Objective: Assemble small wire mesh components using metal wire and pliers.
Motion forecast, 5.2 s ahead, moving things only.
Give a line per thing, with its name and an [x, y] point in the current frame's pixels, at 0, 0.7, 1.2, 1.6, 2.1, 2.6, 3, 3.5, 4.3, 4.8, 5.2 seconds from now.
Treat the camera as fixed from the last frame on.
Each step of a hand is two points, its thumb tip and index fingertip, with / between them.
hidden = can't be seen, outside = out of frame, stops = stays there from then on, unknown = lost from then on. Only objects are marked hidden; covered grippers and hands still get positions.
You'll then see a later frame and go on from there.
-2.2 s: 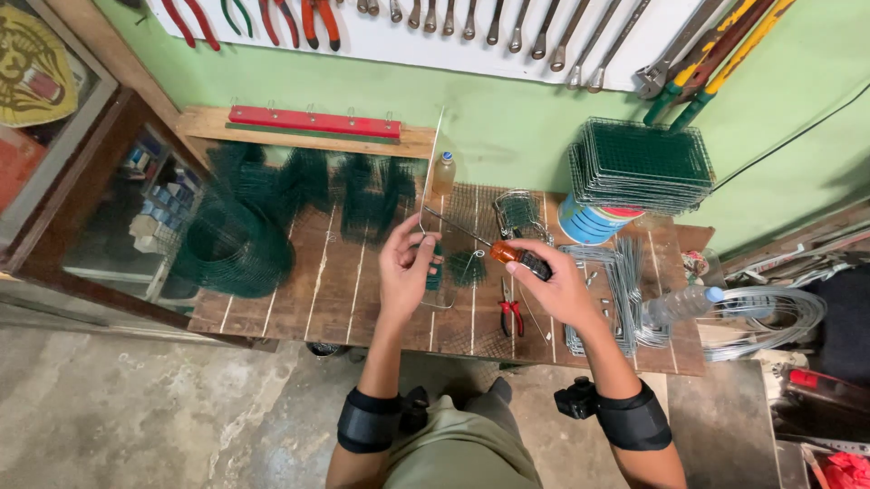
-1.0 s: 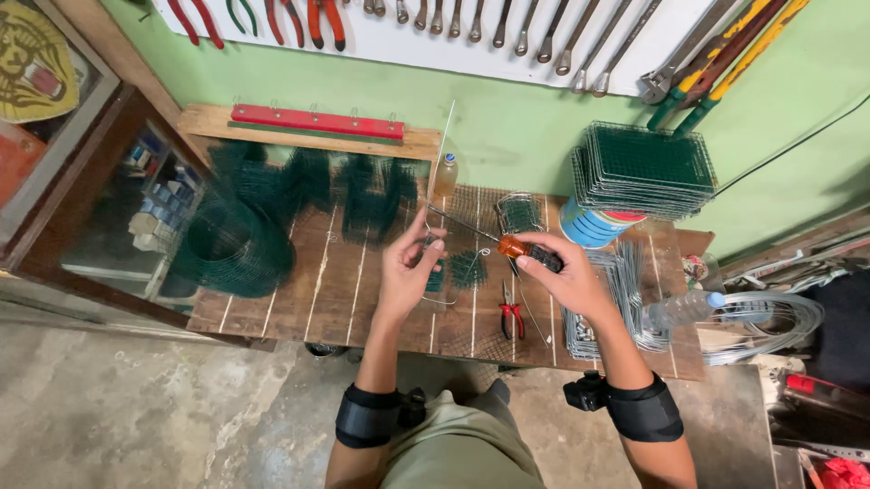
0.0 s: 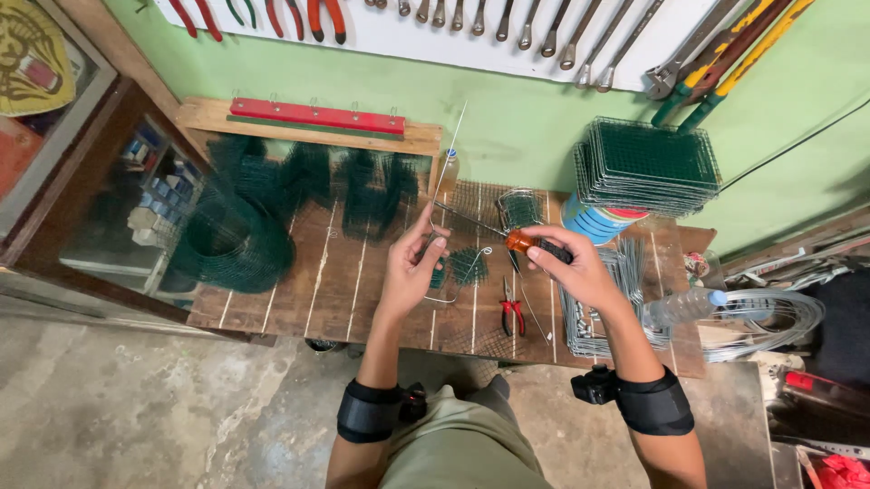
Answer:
screwdriver with orange and black handle: [513, 239] [510, 235] [510, 236] [505, 236] [505, 237] [504, 245] [502, 250] [492, 254] [487, 255] [484, 262] [481, 276]
bent wire frame with mesh: [432, 246] [429, 246] [430, 247] [429, 248] [430, 249] [429, 255] [428, 255] [420, 259] stops
left hand: [442, 242]/[429, 202] [437, 242]/[425, 204] [437, 243]/[425, 205] [438, 245]/[428, 208] [438, 244]/[427, 207] [436, 242]/[430, 213] [433, 241]/[431, 217] [426, 239]/[425, 222] [419, 235]/[422, 224] stops
right hand: [531, 254]/[523, 233] [522, 260]/[522, 230] [521, 260]/[523, 231] [516, 260]/[519, 230] [516, 260]/[519, 231] [517, 269]/[508, 234] [516, 273]/[505, 237] [505, 277]/[492, 248] [497, 283]/[486, 254] [494, 292]/[480, 260] [484, 302]/[476, 264]

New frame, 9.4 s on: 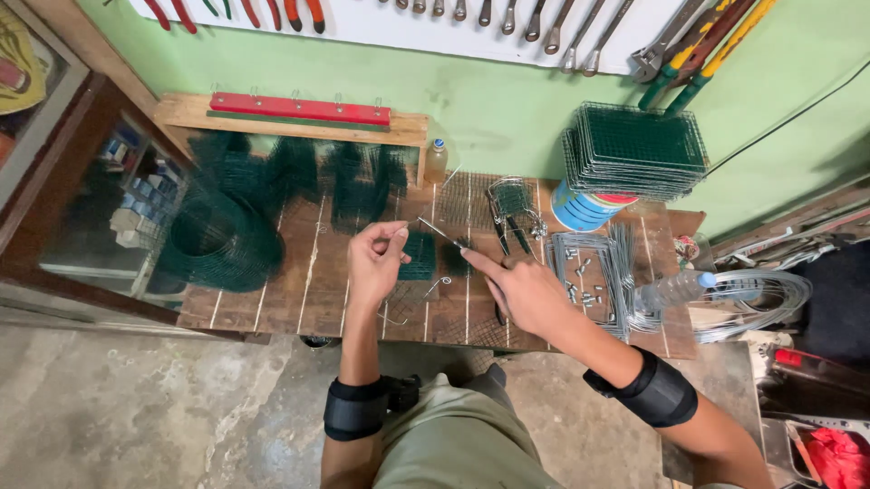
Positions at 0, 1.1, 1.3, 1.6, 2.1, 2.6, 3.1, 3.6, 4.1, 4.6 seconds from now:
screwdriver with orange and black handle: [476, 255] [515, 215] [492, 212] [497, 201] [500, 202] [487, 213] [486, 220] [498, 208] stops
bent wire frame with mesh: [404, 269] [414, 265] [423, 279] [416, 265] [419, 250] [404, 237] [405, 237] [402, 236] [403, 242] [399, 253]
left hand: [403, 231]/[405, 225] [424, 241]/[432, 237] [436, 250]/[445, 248] [377, 226]/[387, 216] [434, 273]/[389, 193] [394, 233]/[375, 228] [395, 234]/[371, 203] [412, 250]/[378, 195] [420, 246]/[376, 195] [451, 241]/[446, 228]
right hand: [496, 284]/[467, 248] [504, 240]/[514, 234] [470, 243]/[479, 234] [469, 231]/[484, 220] [465, 229]/[483, 219] [450, 250]/[469, 233] [453, 244]/[470, 234] [461, 237]/[479, 224] stops

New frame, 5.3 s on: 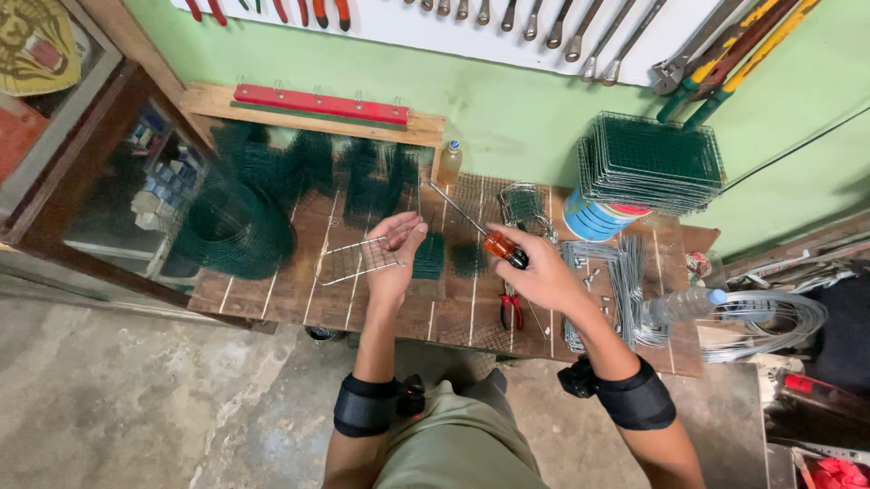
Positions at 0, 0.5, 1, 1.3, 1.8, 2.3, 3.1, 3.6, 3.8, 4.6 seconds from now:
screwdriver with orange and black handle: [492, 238] [485, 247] [486, 247] [490, 244] [496, 252] [522, 262] [595, 257] [601, 262] [604, 266] [589, 266]
bent wire frame with mesh: [377, 254] [373, 247] [380, 244] [385, 250] [391, 244] [415, 243] [476, 230] [489, 231] [489, 236] [493, 245]
left hand: [425, 229]/[416, 215] [421, 222]/[416, 209] [424, 222]/[421, 210] [427, 223]/[426, 214] [441, 225]/[440, 215] [466, 229]/[465, 216] [530, 220]/[529, 206] [540, 217]/[540, 207] stops
right hand: [496, 262]/[489, 226] [494, 272]/[482, 232] [495, 271]/[482, 231] [498, 257]/[483, 228] [505, 286]/[492, 234] [534, 295]/[521, 251] [599, 289]/[587, 250] [603, 291]/[594, 251] [606, 290]/[600, 255] [603, 278]/[587, 256]

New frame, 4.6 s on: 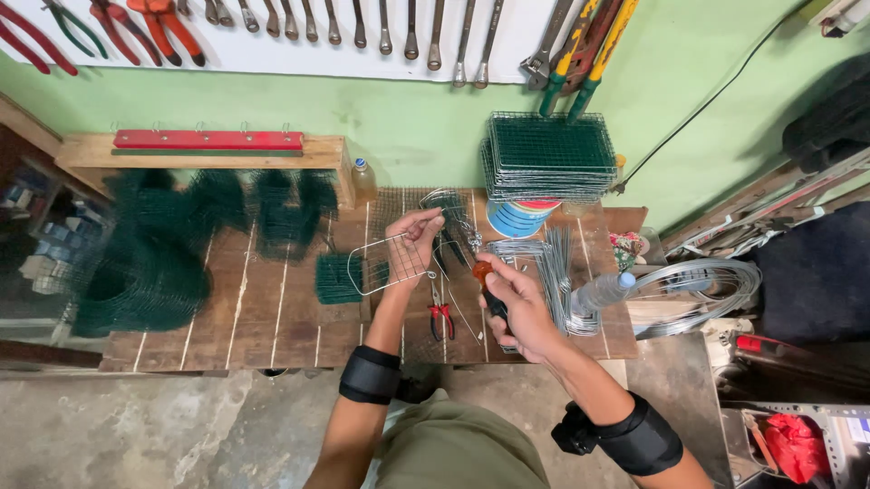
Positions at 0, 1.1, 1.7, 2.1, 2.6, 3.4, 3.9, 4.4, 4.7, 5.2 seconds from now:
screwdriver with orange and black handle: [480, 266] [482, 268] [506, 209] [510, 207] [509, 211] [505, 217] [485, 283] stops
bent wire frame with mesh: [400, 257] [383, 246] [409, 250] [409, 261] [418, 269] [405, 269] [387, 273] [387, 277] stops
left hand: [441, 221]/[439, 210] [429, 215]/[428, 203] [464, 243]/[461, 225] [462, 250]/[462, 234] [470, 252]/[473, 240] [454, 244]/[455, 232] [421, 229]/[419, 226] [422, 232]/[418, 218] [422, 235]/[422, 223] [422, 236]/[423, 225]
right hand: [491, 276]/[479, 256] [505, 271]/[480, 254] [479, 240]/[491, 225] [479, 239]/[495, 224] [475, 242]/[493, 227] [475, 248]/[490, 234] [498, 299]/[484, 267] [499, 298]/[485, 268] [498, 300]/[483, 271] [503, 294]/[482, 272]

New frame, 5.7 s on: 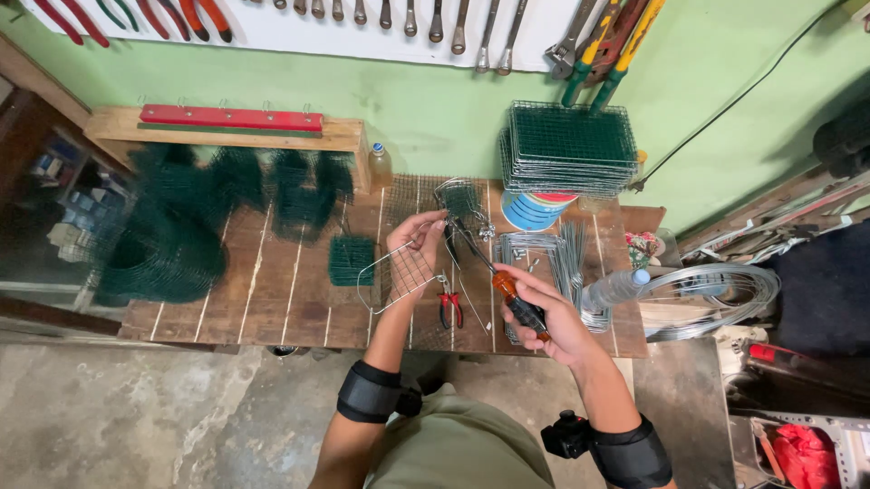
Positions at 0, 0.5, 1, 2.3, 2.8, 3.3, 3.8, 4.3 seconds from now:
screwdriver with orange and black handle: [499, 276] [497, 275] [499, 276] [503, 262] [520, 254] [525, 248] [528, 216] [525, 230]
bent wire frame with mesh: [404, 269] [403, 268] [404, 268] [405, 261] [392, 257] [397, 236] [404, 256] [412, 248]
left hand: [440, 224]/[442, 213] [439, 222]/[440, 212] [441, 223]/[442, 211] [443, 242]/[447, 235] [437, 237]/[436, 220] [441, 232]/[439, 220] [447, 243]/[438, 221] [447, 246]/[425, 222]
right hand: [521, 285]/[498, 266] [519, 282]/[495, 265] [522, 283]/[497, 267] [534, 293]/[491, 254] [550, 283]/[546, 256] [509, 276]/[517, 266] [479, 248]/[502, 238] [489, 247]/[499, 246]

